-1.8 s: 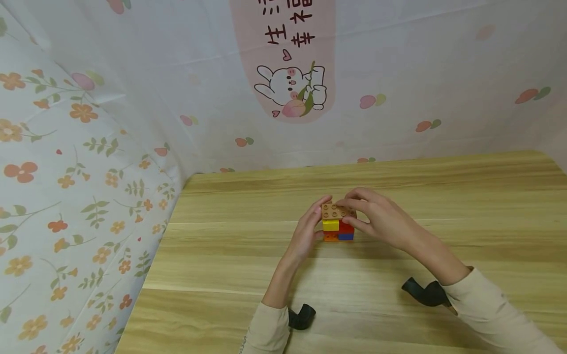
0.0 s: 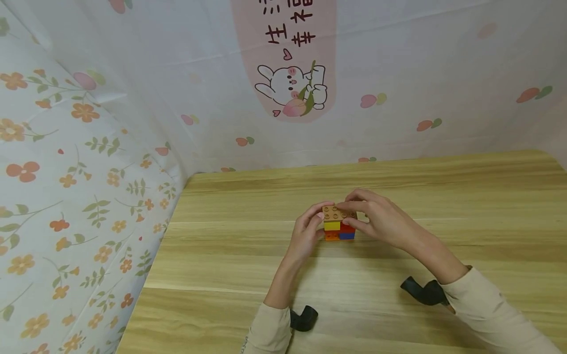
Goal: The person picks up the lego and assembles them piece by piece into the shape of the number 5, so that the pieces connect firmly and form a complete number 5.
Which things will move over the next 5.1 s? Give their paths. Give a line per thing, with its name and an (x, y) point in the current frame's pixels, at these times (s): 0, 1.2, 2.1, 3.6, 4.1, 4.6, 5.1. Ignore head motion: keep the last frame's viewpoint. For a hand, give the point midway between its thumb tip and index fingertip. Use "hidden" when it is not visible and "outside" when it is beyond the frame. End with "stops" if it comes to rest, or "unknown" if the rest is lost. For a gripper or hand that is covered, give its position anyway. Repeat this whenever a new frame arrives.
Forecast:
tan flat lego plate: (339, 212) (340, 213) (341, 213) (338, 206) (338, 198) (339, 195) hidden
left hand: (333, 208) (333, 209) (301, 196) (330, 225) (331, 220) (333, 220) unknown
right hand: (344, 217) (344, 216) (359, 213) (356, 224) (357, 219) (356, 219) unknown

